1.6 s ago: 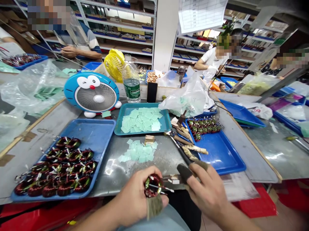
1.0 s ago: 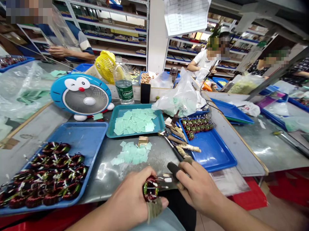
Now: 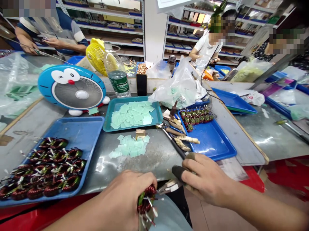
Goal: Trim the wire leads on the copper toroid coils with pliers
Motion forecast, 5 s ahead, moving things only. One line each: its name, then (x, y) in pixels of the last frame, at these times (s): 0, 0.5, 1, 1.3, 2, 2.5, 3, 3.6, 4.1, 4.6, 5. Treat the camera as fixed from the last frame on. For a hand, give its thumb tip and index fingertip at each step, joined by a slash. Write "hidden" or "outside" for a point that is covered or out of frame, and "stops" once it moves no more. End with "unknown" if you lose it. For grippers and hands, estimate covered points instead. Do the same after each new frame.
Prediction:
small pliers: (176, 184) (174, 186) (176, 181) (178, 189) (171, 184) (170, 176) (175, 184) (179, 181) (179, 183) (181, 190) (177, 179)
copper toroid coil: (146, 199) (147, 200) (145, 185) (145, 194) (146, 184) (152, 187) (153, 195) (152, 190) (153, 195) (155, 206) (150, 191)
left hand: (150, 210)/(152, 199) (150, 211)/(151, 201) (159, 201)/(152, 191) (162, 210)/(155, 196) (163, 202)/(155, 188) (160, 203)/(151, 194) (159, 216)/(151, 205) (147, 202)/(149, 193) (152, 208)/(150, 199) (148, 228)/(149, 218) (154, 211)/(148, 199)
right hand: (184, 178)/(182, 179) (184, 179)/(182, 182) (187, 180)/(184, 182) (187, 188)/(183, 189) (179, 187)/(174, 177) (181, 171)/(176, 173) (189, 180)/(187, 182) (190, 176)/(189, 178) (190, 176)/(187, 177) (193, 181)/(191, 182) (189, 176)/(188, 178)

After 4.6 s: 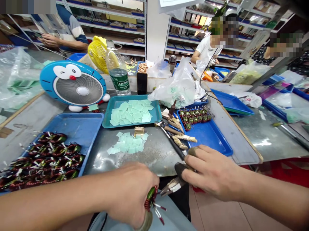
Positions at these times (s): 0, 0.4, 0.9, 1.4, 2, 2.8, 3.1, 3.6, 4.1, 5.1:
small pliers: (176, 184) (173, 174) (169, 192) (170, 198) (164, 183) (173, 167) (159, 170) (157, 172) (159, 167) (161, 160)
copper toroid coil: (151, 198) (146, 184) (138, 189) (137, 200) (136, 187) (121, 155) (128, 156) (129, 172) (135, 166) (135, 164)
left hand: (143, 218)/(144, 208) (149, 202)/(144, 191) (150, 209)/(145, 194) outside/(146, 202) (145, 210)/(143, 191) (140, 161)/(128, 150) (141, 163)/(135, 152) (142, 176)/(136, 171) (147, 174)/(138, 169) (141, 169)/(134, 165)
right hand: (188, 175)/(186, 177) (185, 171)/(183, 173) (182, 189)/(176, 189) (172, 199)/(166, 194) (171, 181)/(164, 180) (166, 172)/(166, 164) (158, 178)/(157, 172) (157, 183)/(163, 184) (158, 178)/(161, 176) (169, 165)/(163, 164)

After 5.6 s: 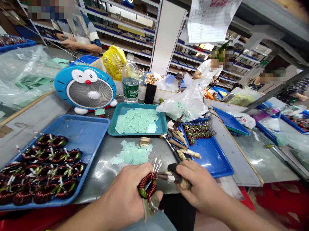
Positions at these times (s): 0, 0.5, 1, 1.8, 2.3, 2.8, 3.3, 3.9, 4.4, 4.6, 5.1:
small pliers: (173, 178) (171, 188) (175, 182) (175, 186) (172, 188) (171, 186) (166, 190) (162, 185) (174, 190) (171, 192) (178, 188)
copper toroid coil: (148, 185) (146, 195) (139, 181) (146, 187) (145, 184) (146, 181) (146, 175) (143, 170) (147, 192) (147, 189) (154, 188)
left hand: (159, 193)/(149, 190) (162, 208)/(151, 199) (155, 194)/(144, 182) (157, 202)/(152, 193) (159, 199)/(154, 184) (160, 194)/(156, 180) (154, 183)/(149, 179) (153, 179)/(146, 174) (156, 210)/(150, 198) (158, 209)/(152, 195) (164, 204)/(155, 195)
right hand: (180, 183)/(178, 184) (167, 195)/(171, 195) (173, 188)/(172, 187) (177, 202)/(184, 201) (178, 192)/(178, 195) (178, 188)/(179, 192) (178, 190)/(173, 191) (172, 189)/(169, 190) (174, 204)/(181, 201) (174, 201)/(177, 199) (188, 187)/(184, 189)

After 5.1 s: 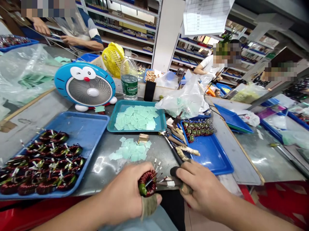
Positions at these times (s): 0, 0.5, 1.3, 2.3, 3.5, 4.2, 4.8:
small pliers: (173, 184) (171, 179) (167, 180) (179, 183) (167, 189) (169, 194) (171, 194)
copper toroid coil: (148, 183) (146, 180) (148, 179) (152, 182) (140, 174) (142, 188) (149, 189)
left hand: (157, 198)/(148, 189) (156, 191)/(146, 185) (157, 185)/(148, 182) (166, 192)/(154, 186) (154, 187)/(147, 176) (153, 196)/(149, 192) (157, 205)/(152, 194)
right hand: (183, 183)/(178, 184) (179, 180)/(174, 179) (175, 181)/(170, 178) (189, 182)/(184, 181) (172, 192)/(169, 190) (174, 198)/(175, 201) (172, 199)/(175, 199)

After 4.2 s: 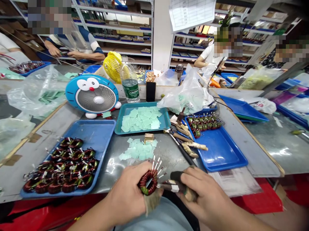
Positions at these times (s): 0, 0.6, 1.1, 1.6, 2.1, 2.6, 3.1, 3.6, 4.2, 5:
small pliers: (176, 187) (179, 187) (180, 187) (179, 181) (177, 180) (177, 176) (177, 177) (177, 179) (173, 177) (180, 163)
copper toroid coil: (149, 182) (155, 183) (157, 185) (152, 181) (152, 179) (151, 177) (151, 177) (149, 182) (146, 176) (130, 150)
left hand: (160, 190)/(155, 186) (164, 197)/(158, 187) (166, 201)/(158, 192) (161, 189)/(155, 185) (164, 183)/(158, 181) (159, 172)/(156, 171) (162, 176)/(157, 173) (166, 188)/(159, 184) (166, 185)/(159, 174) (125, 142)/(136, 142)
right hand: (181, 191)/(182, 194) (180, 193)/(182, 192) (186, 186)/(185, 188) (184, 183)/(180, 182) (183, 177)/(178, 175) (181, 177)/(176, 171) (178, 179)/(180, 182) (177, 183)/(178, 186) (171, 183)/(172, 183) unknown

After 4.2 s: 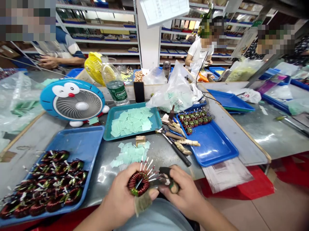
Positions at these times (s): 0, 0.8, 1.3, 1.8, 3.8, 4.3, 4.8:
small pliers: (165, 180) (170, 166) (173, 155) (174, 157) (158, 168) (161, 168) (165, 168)
copper toroid coil: (139, 183) (119, 158) (147, 163) (151, 167) (194, 132) stops
copper toroid coil: (62, 156) (62, 156) (62, 156) (62, 156) (62, 156) (55, 160) (97, 149)
left hand: (156, 192)/(149, 181) (107, 153)/(120, 151) (153, 167)/(152, 155) (156, 171)/(154, 153) unknown

